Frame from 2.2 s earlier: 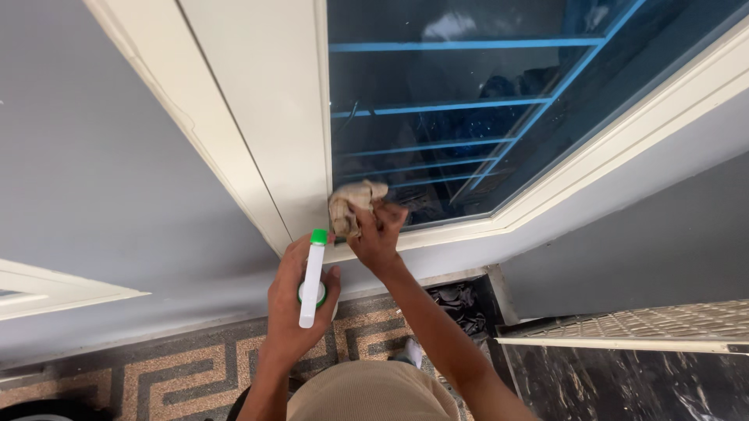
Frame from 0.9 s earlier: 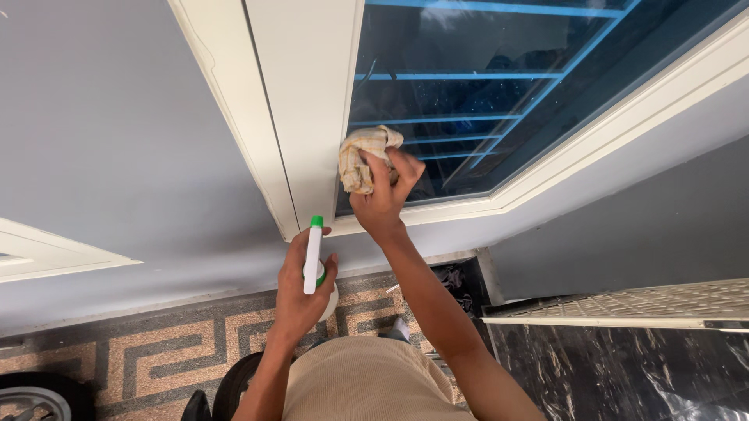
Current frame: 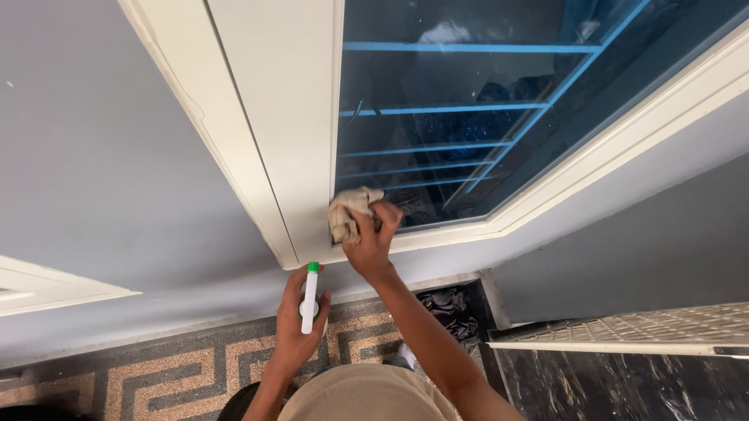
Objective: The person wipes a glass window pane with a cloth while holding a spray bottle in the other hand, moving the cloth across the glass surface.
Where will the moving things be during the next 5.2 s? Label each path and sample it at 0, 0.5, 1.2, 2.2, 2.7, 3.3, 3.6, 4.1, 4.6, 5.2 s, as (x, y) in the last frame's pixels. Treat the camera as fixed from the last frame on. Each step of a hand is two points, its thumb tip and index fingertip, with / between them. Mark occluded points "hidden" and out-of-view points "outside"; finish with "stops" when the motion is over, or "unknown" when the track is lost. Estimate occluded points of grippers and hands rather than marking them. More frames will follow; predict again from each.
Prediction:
beige checked cloth: (350, 212) (369, 216) (407, 232) (410, 232) (472, 181) (533, 154) (443, 217) (527, 165) (484, 216) (505, 188)
white spray bottle with green nozzle: (309, 302) (326, 298) (396, 300) (355, 316) (398, 303) (443, 295) (453, 289) (455, 283) (469, 278) (486, 272)
left hand: (327, 294)/(316, 265) (345, 287)/(334, 258) (410, 287)/(402, 258) (372, 304)/(361, 276) (413, 288)/(404, 261) (458, 282)/(450, 254) (466, 276)/(459, 249) (467, 271)/(461, 243) (481, 268)/(476, 240) (498, 263)/(493, 236)
right hand: (346, 226)/(350, 211) (364, 225)/(370, 211) (407, 238)/(408, 233) (412, 240)/(409, 231) (460, 191)/(477, 182) (513, 176)/(539, 157) (435, 225)/(448, 213) (515, 181)/(538, 164) (477, 226)/(495, 209) (492, 193)/(519, 181)

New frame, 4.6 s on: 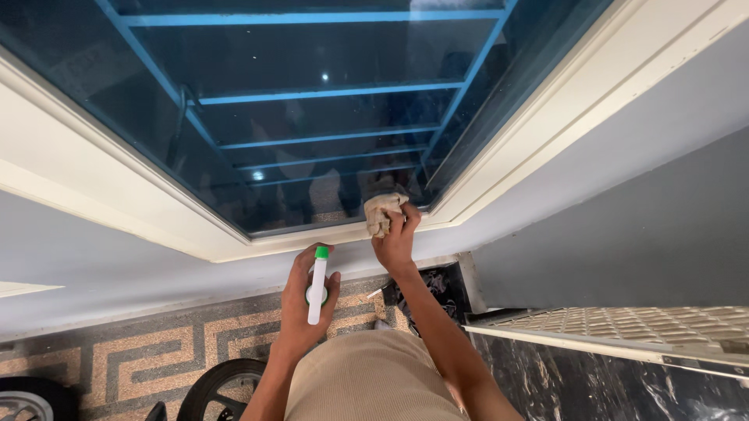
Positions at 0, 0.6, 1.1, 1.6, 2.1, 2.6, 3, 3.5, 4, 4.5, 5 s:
beige checked cloth: (384, 212) (378, 185) (472, 141) (439, 197) (469, 164) (448, 197) (483, 156) (439, 210) (436, 156) (441, 158) (338, 212)
white spray bottle with green nozzle: (317, 289) (339, 281) (362, 276) (391, 265) (414, 263) (415, 270) (401, 271) (419, 271) (384, 279) (341, 282) (273, 296)
left hand: (337, 276)/(326, 247) (359, 270)/(349, 242) (381, 266)/(372, 238) (409, 256)/(402, 226) (431, 254)/(424, 224) (430, 257)/(421, 228) (418, 260)/(409, 231) (434, 263)/(425, 232) (403, 266)/(393, 236) (359, 269)/(348, 240) (297, 280)/(281, 249)
right hand: (381, 222)/(390, 205) (370, 190)/(386, 178) (461, 166)/(489, 137) (433, 213)/(449, 187) (460, 185)/(484, 156) (443, 203)/(457, 184) (473, 172)/(499, 146) (437, 219)/(448, 201) (428, 172)/(450, 149) (432, 173)/(450, 147) (333, 214)/(340, 199)

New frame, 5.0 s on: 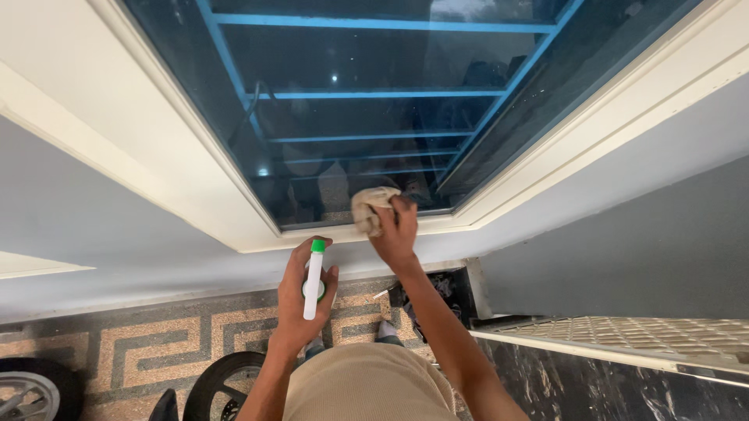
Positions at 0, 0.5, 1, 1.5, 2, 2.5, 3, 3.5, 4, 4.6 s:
beige checked cloth: (371, 207) (294, 134) (334, 161) (279, 205) (264, 176) (284, 238) (281, 219) (374, 172) (388, 215) (425, 204)
white spray bottle with green nozzle: (312, 283) (247, 291) (222, 290) (221, 292) (216, 292) (230, 293) (239, 291) (280, 279) (343, 267) (387, 258)
left hand: (334, 270)/(322, 239) (273, 275)/(253, 244) (250, 276)/(231, 246) (247, 277)/(228, 247) (242, 278)/(222, 249) (253, 281)/(233, 248) (261, 282)/(241, 249) (301, 269)/(289, 238) (360, 258)/(352, 228) (403, 250)/(395, 220)
right hand: (364, 208)/(374, 195) (291, 146)/(308, 121) (328, 179)/(339, 151) (272, 207)/(281, 192) (255, 185)/(268, 171) (288, 247)/(285, 231) (277, 229)/(284, 214) (360, 179)/(382, 164) (385, 218)/(395, 207) (418, 208)/(433, 198)

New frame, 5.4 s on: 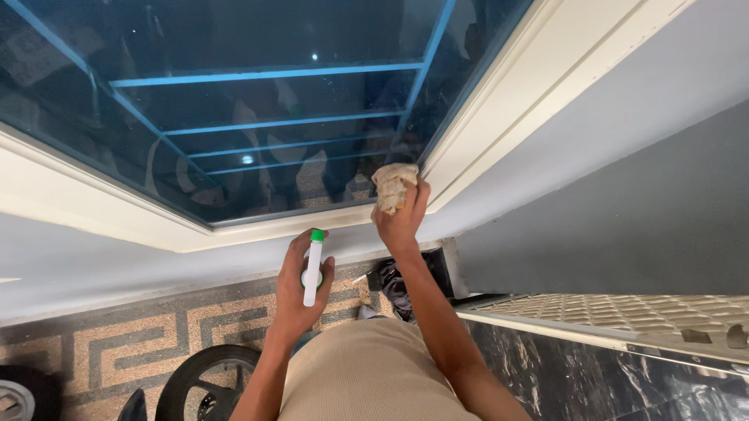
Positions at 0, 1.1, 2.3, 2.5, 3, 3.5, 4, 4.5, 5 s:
beige checked cloth: (393, 186) (397, 175) (142, 111) (217, 149) (217, 38) (469, 3) (428, 121) outside (37, 52)
white spray bottle with green nozzle: (312, 271) (276, 281) (128, 326) (125, 327) (175, 314) (249, 301) (274, 302) (188, 322) (131, 324)
left hand: (331, 261)/(317, 231) (297, 266)/(284, 234) (163, 299)/(130, 271) (161, 302)/(129, 272) (207, 291)/(185, 260) (274, 281)/(257, 249) (294, 285)/(278, 253) (216, 302)/(190, 272) (164, 306)/(139, 272)
right hand: (385, 196)/(402, 177) (383, 180)/(409, 160) (149, 134)/(166, 99) (211, 159)/(228, 134) (218, 74)/(246, 26) (422, 28)/outside (412, 128)/(454, 101) (127, 54)/outside (35, 84)/(47, 23)

